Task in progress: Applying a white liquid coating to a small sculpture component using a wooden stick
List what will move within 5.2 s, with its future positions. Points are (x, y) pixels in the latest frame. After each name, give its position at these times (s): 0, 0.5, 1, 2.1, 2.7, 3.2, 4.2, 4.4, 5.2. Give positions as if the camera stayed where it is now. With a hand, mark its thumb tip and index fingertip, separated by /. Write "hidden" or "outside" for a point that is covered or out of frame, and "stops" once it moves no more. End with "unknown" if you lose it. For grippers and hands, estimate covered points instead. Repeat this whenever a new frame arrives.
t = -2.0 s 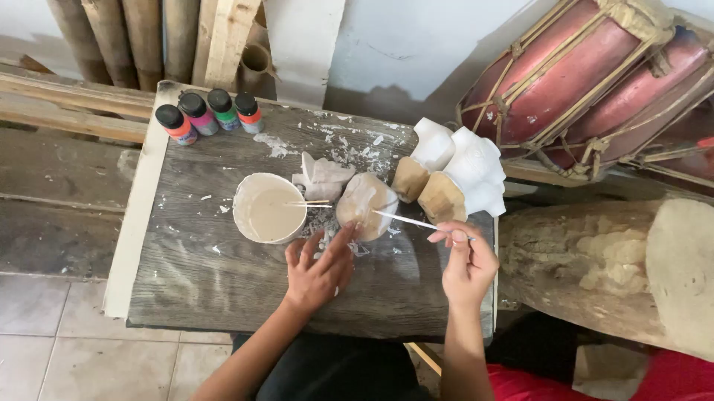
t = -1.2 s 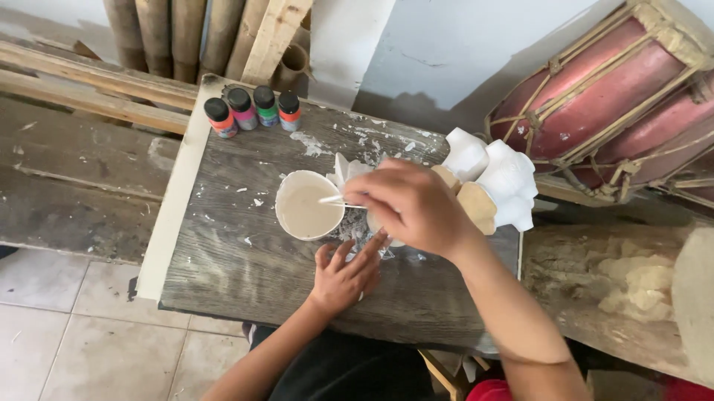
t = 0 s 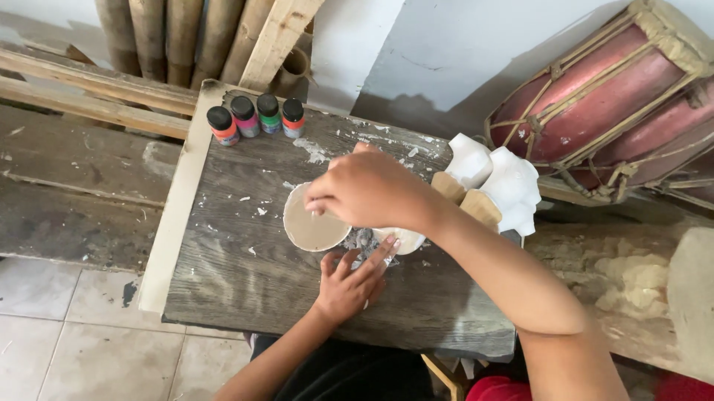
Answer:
thin white paintbrush: hidden (389, 175) (462, 224) (455, 234) (464, 226) (462, 240) (467, 225) (468, 229) (462, 219)
rounded sculpture piece: (402, 234) (408, 217) (406, 219) (408, 219) (407, 219) (408, 218) (408, 221) (406, 224) (401, 222)
right hand: (311, 204)/(317, 213) (425, 147)/(408, 156) (510, 223)/(499, 222) (496, 238)/(484, 236) (506, 237)/(495, 233) (504, 242)/(491, 240) (512, 236)/(497, 233) (517, 238)/(497, 236) (510, 220)/(489, 219)

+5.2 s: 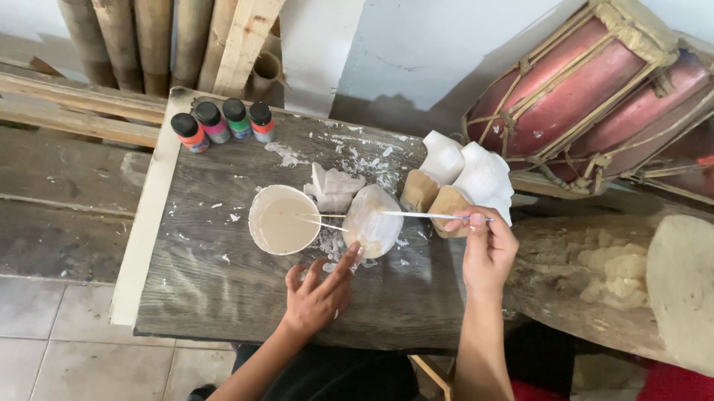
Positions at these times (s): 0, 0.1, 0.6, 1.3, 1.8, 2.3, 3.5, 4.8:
thin white paintbrush: (432, 216) (430, 209) (390, 202) (319, 190) (441, 201) (438, 211) (441, 217) (420, 189)
rounded sculpture piece: (374, 222) (373, 221) (381, 208) (373, 225) stops
left hand: (341, 277)/(356, 257) (343, 277)/(356, 258) (345, 279)/(349, 275) (343, 274)/(358, 259) (343, 275)/(356, 258) (343, 276)/(355, 263) (345, 275)/(349, 274) (344, 276)/(360, 260)
right hand: (477, 215)/(459, 215) (476, 205)/(457, 208) (279, 231)/(288, 239) (339, 171)/(326, 182) (491, 194)/(473, 198) (480, 204)/(459, 209) (487, 217)/(466, 222) (456, 181)/(437, 189)

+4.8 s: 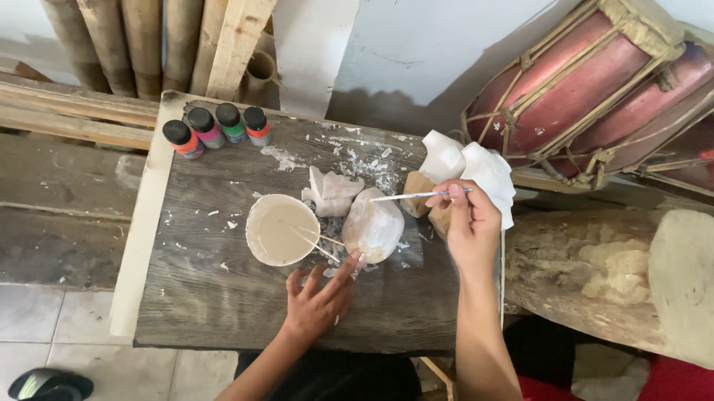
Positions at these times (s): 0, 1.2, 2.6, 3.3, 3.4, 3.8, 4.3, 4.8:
thin white paintbrush: (419, 195) (425, 211) (409, 222) (416, 230) (415, 218) (437, 233) (434, 241) (436, 251)
right hand: (456, 186)/(437, 194) (464, 199)/(445, 207) (441, 222)/(424, 224) (450, 232)/(432, 227) (449, 223)/(427, 220) (477, 239)/(455, 237) (475, 242)/(453, 243) (478, 251)/(457, 252)

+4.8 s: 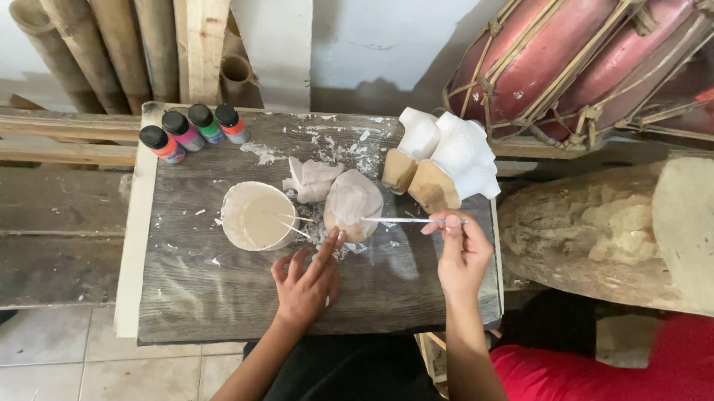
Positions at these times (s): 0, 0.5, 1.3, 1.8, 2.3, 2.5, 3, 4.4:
thin white paintbrush: (412, 221) (410, 217) (408, 229) (405, 234) (418, 225) (411, 234) (417, 228) (278, 214)
left hand: (327, 265)/(332, 254) (326, 266)/(332, 258) (326, 265)/(332, 256) (324, 265)/(332, 254) (326, 266)/(332, 253) (325, 266)/(332, 253) (323, 266)/(331, 254) (323, 266)/(337, 239)
right hand: (453, 215)/(433, 219) (447, 212)/(428, 216) (446, 223)/(427, 229) (442, 227)/(424, 234) (457, 224)/(437, 228) (446, 228)/(428, 234) (454, 222)/(434, 227) (402, 250)/(393, 239)

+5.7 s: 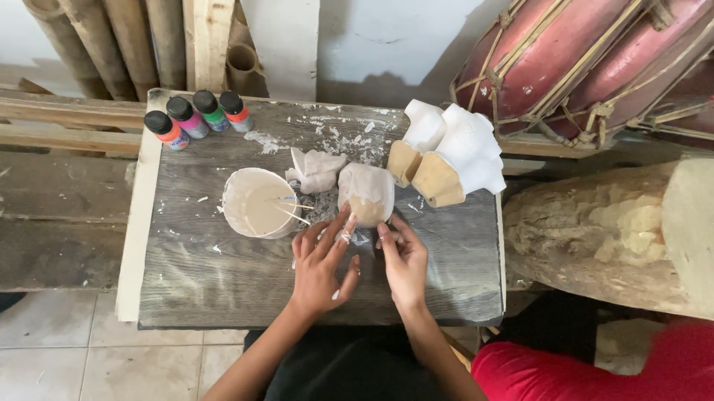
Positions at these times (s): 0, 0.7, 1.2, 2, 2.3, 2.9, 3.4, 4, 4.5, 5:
rounded sculpture piece: (366, 195) (366, 202) (367, 208) (342, 205) (342, 212) (340, 217) (354, 211) (353, 200) (351, 193) (351, 193)
left hand: (357, 258)/(357, 218) (365, 273)/(337, 220) (363, 281)/(329, 228) (353, 302)/(306, 254) (321, 309)/(273, 258) (292, 308)/(246, 263) (308, 307)/(281, 259) (314, 290)/(305, 246) (342, 277)/(327, 255) (293, 253)/(293, 257)
right hand: (382, 229)/(387, 215) (403, 239)/(399, 210) (399, 226)/(398, 195) (341, 234)/(332, 183) (348, 241)/(329, 188) (359, 254)/(332, 202) (361, 218)/(328, 217) (377, 224)/(352, 205) (397, 234)/(385, 221) (347, 218)/(349, 217)

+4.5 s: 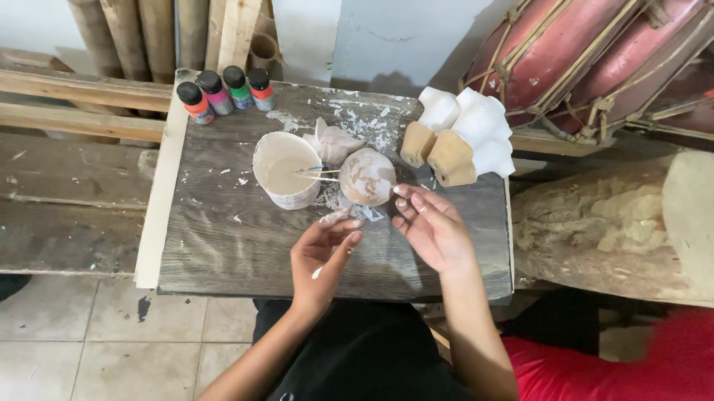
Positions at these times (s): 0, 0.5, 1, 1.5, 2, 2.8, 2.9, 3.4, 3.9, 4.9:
thin white paintbrush: (309, 170) (309, 170) (309, 170) (309, 170) (309, 170) (315, 171) (317, 173) (324, 178) (332, 183) (417, 178)
white cup of coating: (287, 169) (287, 169) (285, 165) (290, 171) (298, 180) (302, 179) (302, 179) (307, 182) (315, 185) (294, 174)
left hand: (363, 236)/(349, 215) (322, 201)/(323, 202) (284, 174)/(250, 139) (310, 196)/(252, 125) (316, 203)/(273, 138) (291, 177)/(283, 141) (294, 178)/(284, 139) (330, 203)/(293, 137) (333, 201)/(304, 151) (321, 192)/(276, 136)
right hand: (414, 200)/(402, 188) (372, 171)/(374, 171) (323, 187)/(304, 169) (315, 152)/(303, 151) (330, 169)/(306, 155) (325, 170)/(318, 169) (321, 173)/(318, 171) (321, 177)/(322, 175) (348, 169)/(342, 171) (469, 168)/(458, 169)

